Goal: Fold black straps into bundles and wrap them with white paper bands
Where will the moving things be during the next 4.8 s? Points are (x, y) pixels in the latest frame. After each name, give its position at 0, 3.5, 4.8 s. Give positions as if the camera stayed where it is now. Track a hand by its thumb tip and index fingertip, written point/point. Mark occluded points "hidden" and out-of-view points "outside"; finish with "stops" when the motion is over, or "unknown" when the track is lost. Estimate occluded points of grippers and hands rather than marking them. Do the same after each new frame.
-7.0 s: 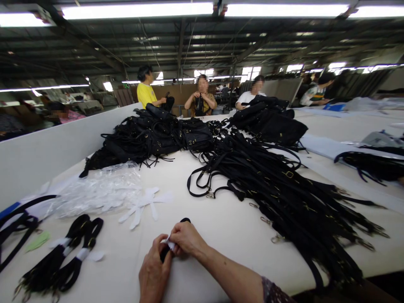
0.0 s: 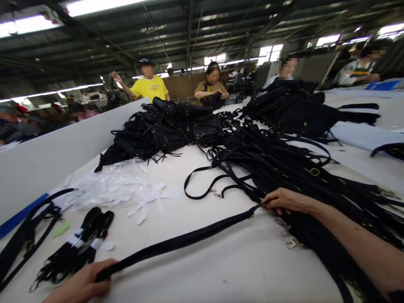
black strap with metal clasps: (186, 239) (223, 228) (192, 258)
left hand: (110, 278)/(121, 263) (187, 241)/(190, 234) (178, 211)/(184, 202)

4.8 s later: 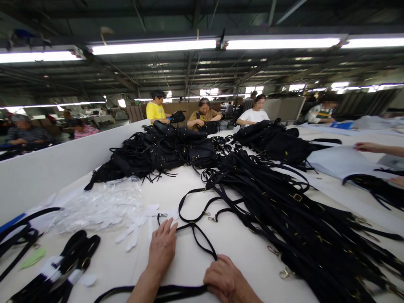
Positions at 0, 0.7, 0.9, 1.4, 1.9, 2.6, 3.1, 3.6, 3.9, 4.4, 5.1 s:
black strap with metal clasps: (183, 291) (175, 268) (174, 267) (180, 270) (183, 275) (189, 272) (189, 270) (189, 268) (189, 271) (189, 276) (187, 274)
left hand: (170, 236)/(177, 225) (121, 280)/(129, 277) (114, 283)/(122, 264) outside/(138, 294) outside/(145, 279) (174, 291)/(178, 281) (180, 289)/(183, 278) (186, 289)/(188, 281) (181, 278)/(184, 280) (182, 280)/(187, 264) (163, 282)/(172, 269)
right hand: (209, 288)/(204, 287) (215, 261)/(218, 267) (215, 261)/(217, 267) (218, 264)/(219, 266) (223, 269)/(220, 272) (222, 273)/(217, 267) (223, 270)/(219, 271) (221, 272)/(217, 272) (223, 275)/(213, 276) (202, 276)/(199, 276) (208, 266)/(207, 271)

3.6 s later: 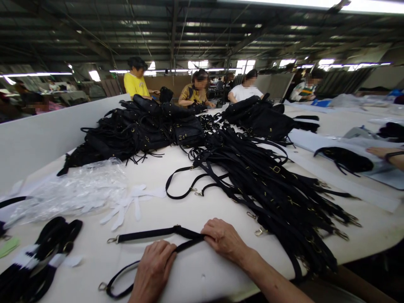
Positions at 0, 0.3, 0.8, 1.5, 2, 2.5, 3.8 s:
black strap with metal clasps: (177, 237) (177, 239) (178, 243) (175, 242) (177, 243) (179, 247) (149, 259)
left hand: (174, 254)/(177, 247) (169, 246)/(173, 247) (171, 247)/(176, 234) (153, 251)/(160, 240) (155, 251)/(160, 241) (162, 250)/(165, 242) (139, 254)/(149, 247)
right hand: (207, 237)/(204, 237) (209, 239)/(200, 241) (190, 242)/(187, 242) (195, 233)/(194, 237) (194, 249)/(195, 240) (201, 242)/(191, 239) (160, 250)/(164, 247)

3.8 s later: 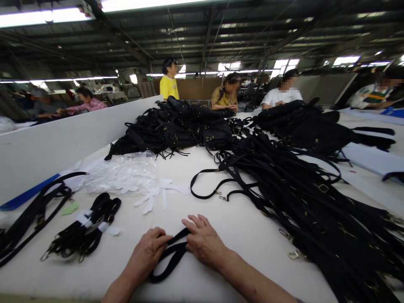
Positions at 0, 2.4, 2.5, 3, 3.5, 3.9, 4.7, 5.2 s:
black strap with metal clasps: (175, 250) hidden hidden hidden (222, 251) (219, 246) (197, 237) (191, 234)
white paper band: hidden (169, 184) (167, 188) (192, 226) (237, 263) (226, 255) (195, 240) (191, 232)
right hand: (186, 245)/(189, 243) (175, 182)/(171, 183) (172, 180)/(170, 183) (187, 212)/(185, 214) (229, 249)/(220, 237) (230, 253)/(223, 240) (203, 246)/(194, 243) (198, 240)/(190, 227)

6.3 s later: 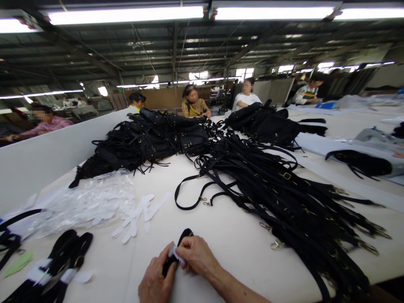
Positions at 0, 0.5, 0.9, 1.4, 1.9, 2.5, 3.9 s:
right hand: (180, 251)/(178, 257) (180, 252)/(177, 258) (180, 253)/(178, 258) (177, 252)/(177, 257) (177, 253)/(174, 257) (176, 254)/(174, 258) (173, 250)/(170, 248)

